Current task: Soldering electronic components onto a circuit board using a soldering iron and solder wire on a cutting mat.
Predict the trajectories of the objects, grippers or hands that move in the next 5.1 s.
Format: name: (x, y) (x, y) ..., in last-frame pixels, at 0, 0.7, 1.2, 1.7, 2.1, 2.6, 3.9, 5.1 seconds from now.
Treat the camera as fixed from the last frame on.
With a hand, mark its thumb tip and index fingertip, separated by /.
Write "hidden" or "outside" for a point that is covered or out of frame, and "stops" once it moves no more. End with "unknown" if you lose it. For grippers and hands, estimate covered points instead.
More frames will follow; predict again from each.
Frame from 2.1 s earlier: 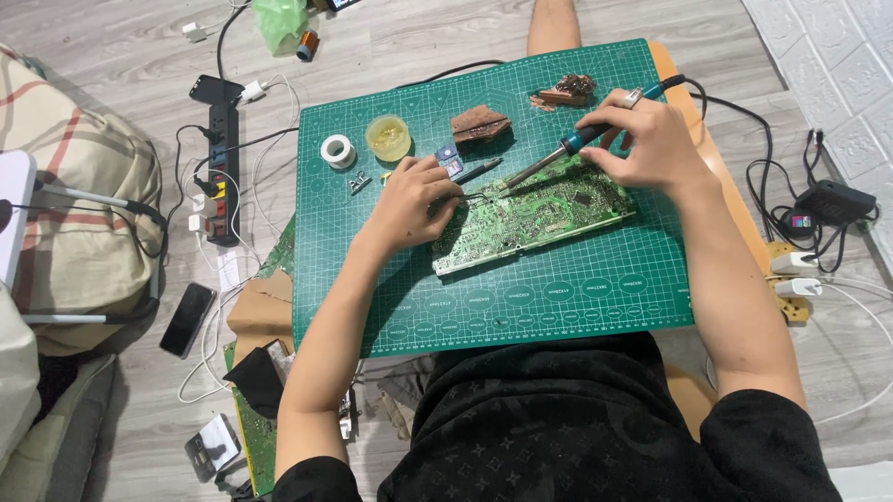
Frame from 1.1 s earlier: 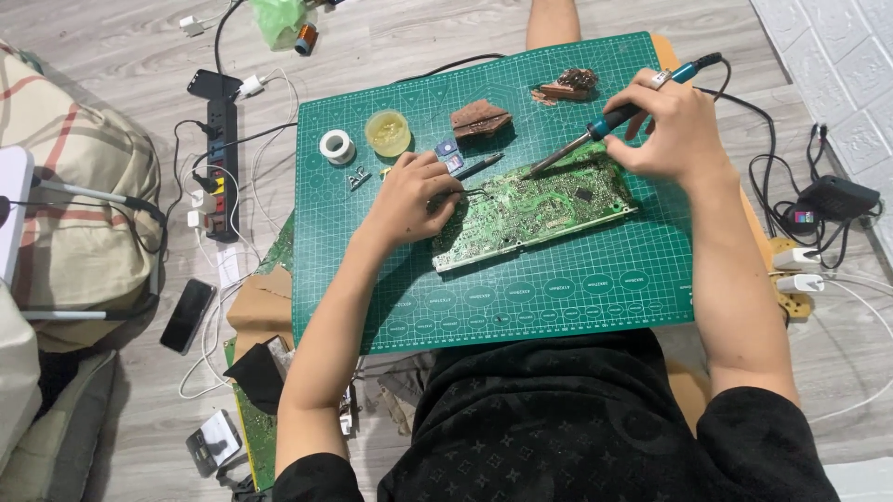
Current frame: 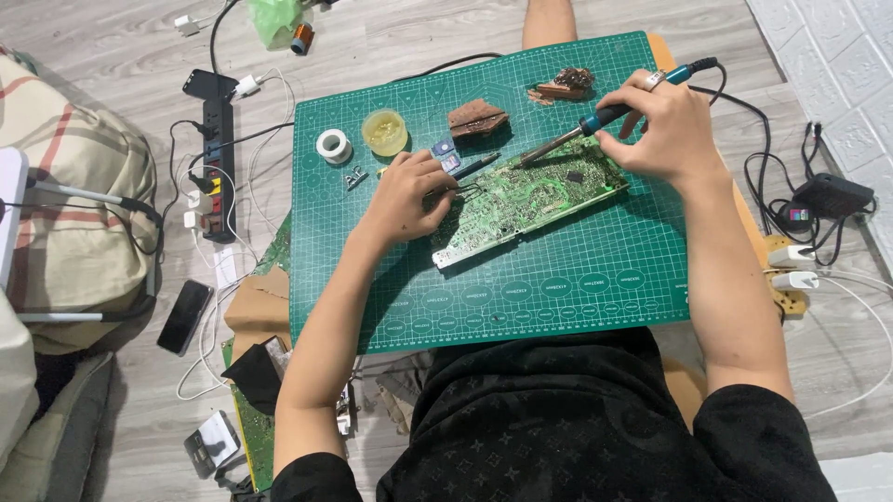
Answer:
teal-handled soldering iron: (601, 120) (588, 128) (574, 137) (574, 137) (572, 137) (575, 131) stops
right hand: (604, 130)/(601, 112) (592, 138)/(585, 120) (579, 148)/(575, 130) (578, 148)/(574, 131) (579, 150)/(574, 130) (588, 137)/(574, 123) (597, 128)/(581, 121) (598, 126)/(583, 120)

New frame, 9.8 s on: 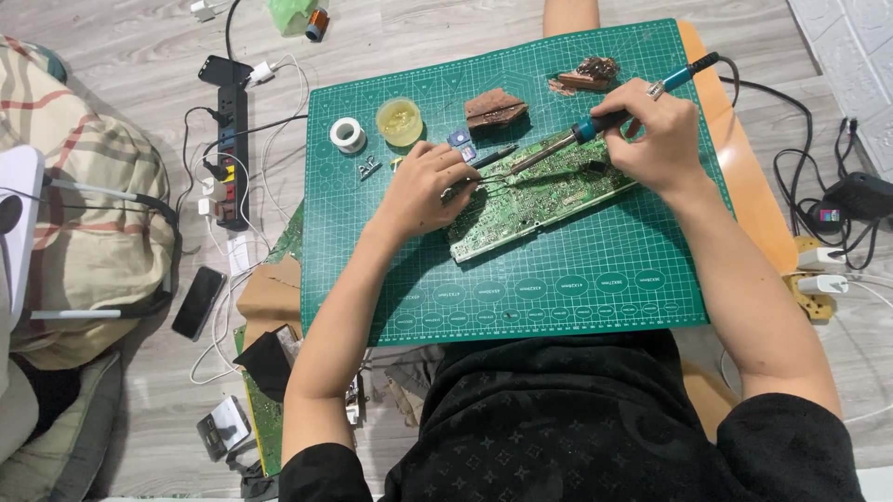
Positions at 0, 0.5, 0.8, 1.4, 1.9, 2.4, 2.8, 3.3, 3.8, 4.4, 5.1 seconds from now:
teal-handled soldering iron: (594, 127) (593, 126) (594, 125) (592, 125) (592, 125) (594, 124) (593, 124) (594, 124) (595, 124) (620, 97) (673, 71)
left hand: (469, 184)/(473, 177) (469, 176)/(471, 174) (469, 177)/(470, 173) (471, 178)/(472, 175) (470, 175)/(473, 175) (470, 175)/(473, 173) (469, 173)/(471, 173) (468, 174)/(469, 173) (472, 175)/(472, 175) (460, 172)/(460, 163) (461, 176)/(462, 167)
right hand: (612, 123)/(596, 112) (608, 123)/(596, 114) (608, 120)/(597, 113) (605, 122)/(596, 114) (604, 121)/(595, 115) (608, 120)/(598, 112) (608, 122)/(596, 113) (607, 119)/(597, 112) (607, 119)/(597, 113) (634, 100)/(625, 83) (692, 74)/(681, 56)

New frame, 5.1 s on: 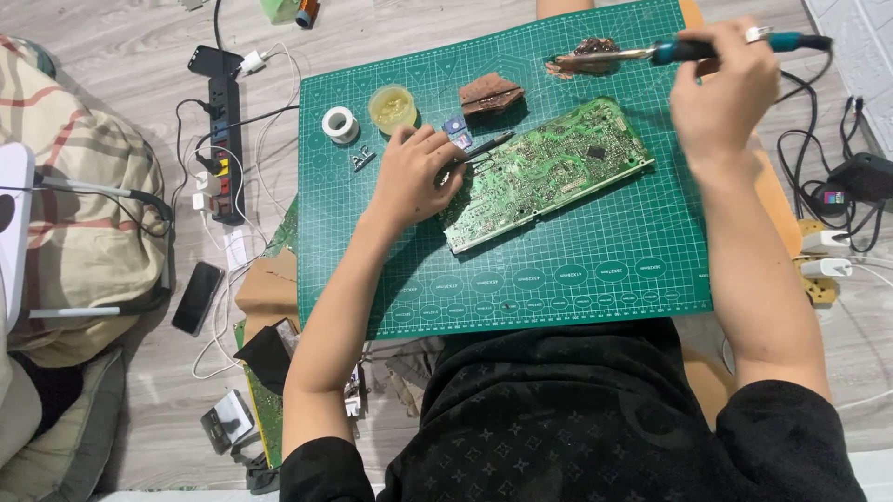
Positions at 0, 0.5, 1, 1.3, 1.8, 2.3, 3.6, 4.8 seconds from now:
teal-handled soldering iron: (674, 52) (714, 42) (715, 42) (714, 45) (712, 45) (710, 51) (708, 59) (706, 62)
right hand: (693, 54)/(682, 36) (739, 50)/(724, 28) (741, 47)/(726, 29) (742, 51)/(726, 32) (734, 55)/(727, 34) (731, 63)/(742, 44) (736, 78)/(747, 61) (722, 78)/(727, 50)

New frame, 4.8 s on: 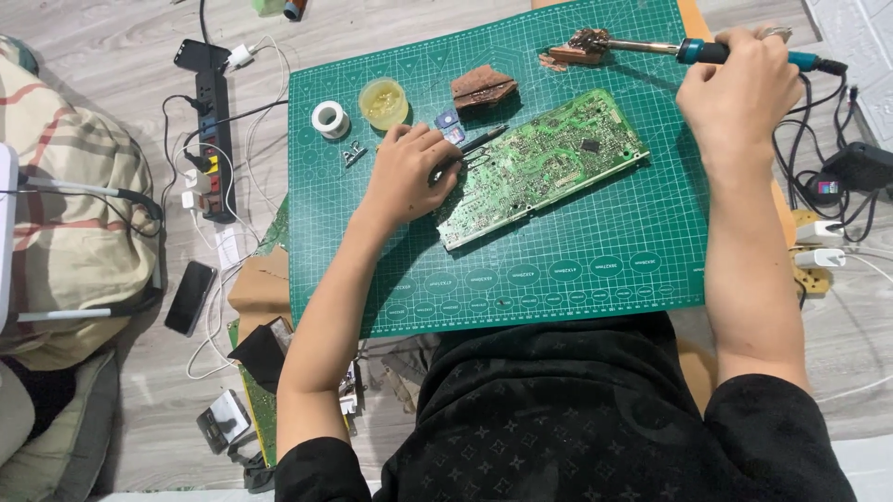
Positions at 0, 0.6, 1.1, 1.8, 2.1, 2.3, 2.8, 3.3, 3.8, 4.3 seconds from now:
teal-handled soldering iron: (700, 52) (698, 53) (701, 45) (701, 46) (700, 45) (699, 37) (703, 40) (706, 42) (710, 36) (715, 29)
right hand: (716, 68)/(721, 39) (720, 67)/(712, 34) (719, 57)/(714, 36) (725, 51)/(712, 32) (718, 45)/(706, 22) (727, 43)/(706, 17) (711, 30)/(711, 19) (713, 41)/(711, 30) (716, 35)/(711, 30) (725, 18)/(727, 17)

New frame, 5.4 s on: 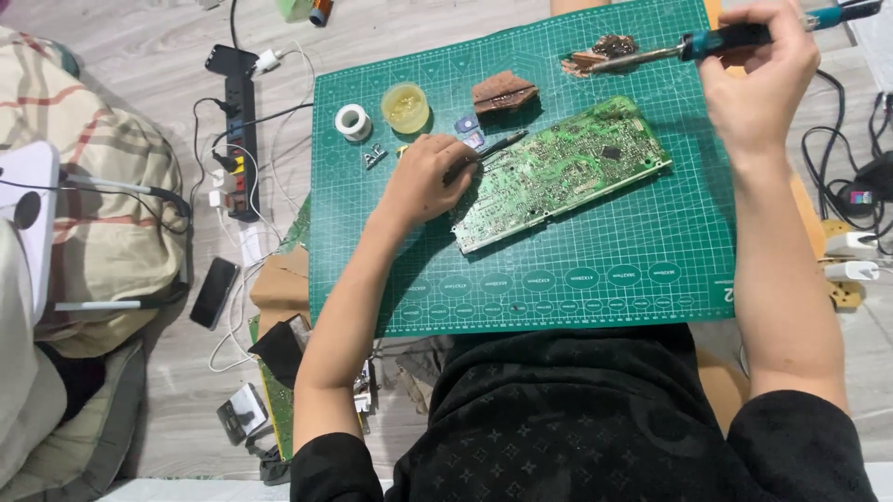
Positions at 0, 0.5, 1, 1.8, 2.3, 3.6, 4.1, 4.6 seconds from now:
teal-handled soldering iron: (706, 43) (697, 44) (687, 38) (623, 89) (614, 96) (610, 105) stops
thin metal tweezers: (465, 163) (460, 155) (469, 150) (455, 136) stops
left hand: (468, 170)/(471, 159) (463, 158)/(462, 146) (472, 153)/(469, 144) (455, 143)/(454, 131) (459, 137)/(453, 129) stops
right hand: (705, 45)/(724, 19) (708, 44)/(715, 24) (698, 42)/(705, 20) (631, 92)/(623, 76) (621, 105)/(613, 85) (615, 114)/(614, 99) stops

